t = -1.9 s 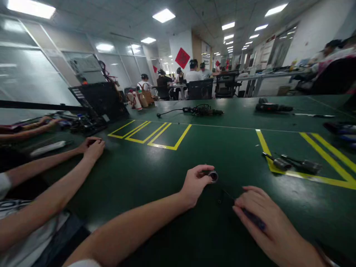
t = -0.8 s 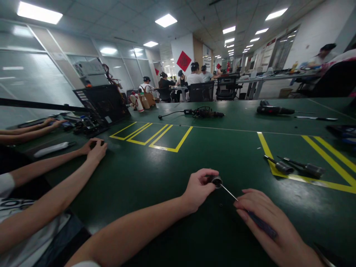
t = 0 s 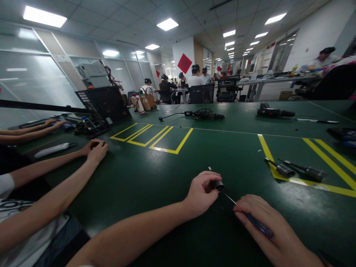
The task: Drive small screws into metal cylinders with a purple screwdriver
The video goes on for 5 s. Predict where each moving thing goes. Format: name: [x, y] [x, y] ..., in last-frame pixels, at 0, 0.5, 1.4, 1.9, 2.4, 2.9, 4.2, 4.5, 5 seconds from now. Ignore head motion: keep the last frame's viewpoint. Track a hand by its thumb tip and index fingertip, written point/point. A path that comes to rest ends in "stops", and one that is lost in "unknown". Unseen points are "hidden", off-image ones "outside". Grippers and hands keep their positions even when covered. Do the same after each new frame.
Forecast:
purple screwdriver: [247, 214] [246, 216] [243, 219] [243, 220] [243, 221] [253, 204] [253, 207] [253, 210] [255, 212]
left hand: [218, 192]/[224, 181] [219, 188]/[220, 176] [220, 186]/[223, 178] [218, 186]/[223, 179] [219, 188]/[224, 181] [213, 185]/[217, 173] [215, 186]/[217, 177] stops
right hand: [241, 217]/[234, 212] [241, 219]/[231, 211] [241, 223]/[230, 213] [241, 223]/[229, 213] [242, 221]/[228, 215] [248, 196]/[247, 212] [243, 199]/[244, 216] [241, 202]/[244, 221] [242, 203]/[246, 222]

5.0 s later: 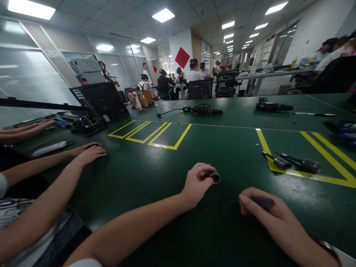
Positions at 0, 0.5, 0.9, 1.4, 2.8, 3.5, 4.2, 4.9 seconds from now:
purple screwdriver: [250, 202] [247, 199] [255, 200] [250, 207] [247, 217] [250, 218] [247, 220] [252, 213]
metal cylinder with shaft: [214, 177] [217, 182] [218, 182] [219, 184] [220, 186] [219, 186] [218, 185] [219, 182]
small dark screw: [222, 201] [220, 196] [220, 181] hidden hidden hidden hidden hidden
left hand: [213, 180]/[216, 171] [217, 185]/[220, 176] [218, 185]/[217, 174] [220, 186]/[219, 181] [220, 186]/[222, 179] [221, 185]/[222, 178] [218, 185]/[220, 180] [223, 195]/[224, 175]
right hand: [238, 195]/[242, 212] [237, 194]/[238, 209] [245, 199]/[241, 205] [239, 206]/[234, 207] [245, 219]/[234, 214] [248, 218]/[235, 211] [245, 221]/[232, 213] [246, 214]/[235, 207]

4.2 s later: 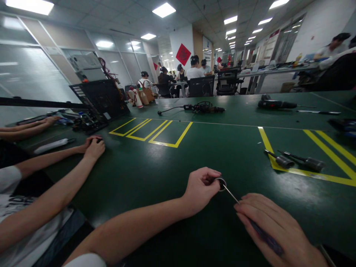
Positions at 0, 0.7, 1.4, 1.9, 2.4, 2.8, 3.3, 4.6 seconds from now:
purple screwdriver: [250, 220] [255, 212] [263, 204] [259, 214] [253, 203] [255, 205] [253, 216] [258, 201]
metal cylinder with shaft: [220, 183] [221, 180] [212, 183] [213, 186] [213, 187] [213, 186] [218, 193] [217, 194]
left hand: [220, 183]/[221, 178] [224, 193]/[226, 173] [229, 193]/[219, 187] [225, 187]/[218, 188] [228, 190]/[218, 190] [228, 189]/[217, 189] [230, 199]/[222, 197] [232, 203]/[222, 199]
right hand: [247, 220]/[234, 212] [249, 213]/[237, 206] [255, 196]/[247, 208] [247, 208]/[242, 214] [242, 197]/[237, 206] [245, 200]/[237, 206] [242, 219]/[240, 225] [244, 195]/[242, 208]

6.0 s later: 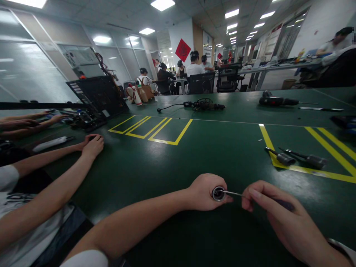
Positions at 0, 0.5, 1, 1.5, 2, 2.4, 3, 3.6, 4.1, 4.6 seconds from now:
purple screwdriver: [260, 200] [265, 202] [258, 201] [260, 199] [256, 195] [262, 200] [265, 196] [241, 210] outside [353, 163]
metal cylinder with shaft: [218, 193] [219, 193] [219, 194] [216, 186] [216, 187] [215, 185] [207, 177] [226, 204] [322, 147] [340, 164]
left hand: [234, 203]/[224, 197] [234, 205]/[226, 192] [233, 203]/[226, 197] [230, 194]/[221, 189] [230, 194]/[221, 190] [233, 195]/[221, 189] [228, 183]/[217, 180] [235, 221]/[248, 195] [233, 203]/[236, 173] [233, 206]/[238, 181]
right hand: [247, 189]/[245, 205] [252, 194]/[249, 208] [246, 192]/[246, 213] [251, 192]/[245, 202] [247, 183]/[242, 195] [253, 192]/[248, 200] [261, 200]/[252, 195] [238, 220]/[230, 218] [324, 152]/[339, 146] [332, 160]/[348, 164]

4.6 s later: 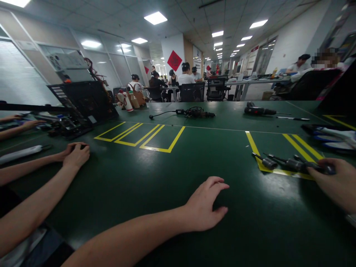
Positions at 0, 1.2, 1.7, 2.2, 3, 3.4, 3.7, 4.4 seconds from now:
purple screwdriver: [321, 165] [229, 185] [230, 188] [228, 188] [231, 187] [263, 169] [240, 214] [269, 201]
metal cylinder with shaft: [268, 162] [220, 187] [216, 193] [215, 193] [221, 191] [216, 180] [204, 165] [205, 168]
left hand: [228, 213]/[231, 187] [222, 207]/[226, 182] [221, 207]/[225, 191] [221, 208]/[225, 194] [218, 203]/[228, 204] [216, 193]/[218, 181] [207, 174]/[202, 164] [207, 174]/[202, 161]
right hand: [306, 163]/[318, 166] [220, 192]/[220, 186] [226, 196]/[221, 190] [226, 197]/[221, 192] [233, 199]/[224, 188] [253, 168]/[247, 167] [237, 226]/[230, 219] [254, 189]/[249, 204]

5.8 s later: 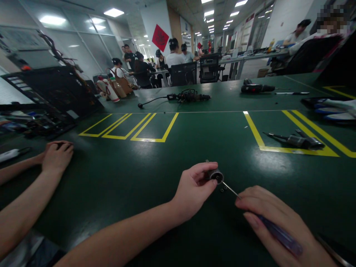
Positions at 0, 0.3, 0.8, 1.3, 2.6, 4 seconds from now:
purple screwdriver: [260, 216] [255, 224] [253, 224] [250, 225] [260, 183] [269, 223]
metal cylinder with shaft: [216, 177] [214, 179] [214, 179] [214, 179] [210, 172] [218, 185]
left hand: [218, 184]/[220, 166] [216, 184]/[218, 172] [216, 183]/[218, 172] [216, 183]/[218, 172] [215, 178]/[213, 163] [220, 185]/[223, 175]
right hand: [247, 219]/[233, 204] [242, 225]/[227, 211] [245, 221]/[233, 218] [243, 222]/[232, 215] [252, 170]/[250, 185] [252, 223]/[242, 213]

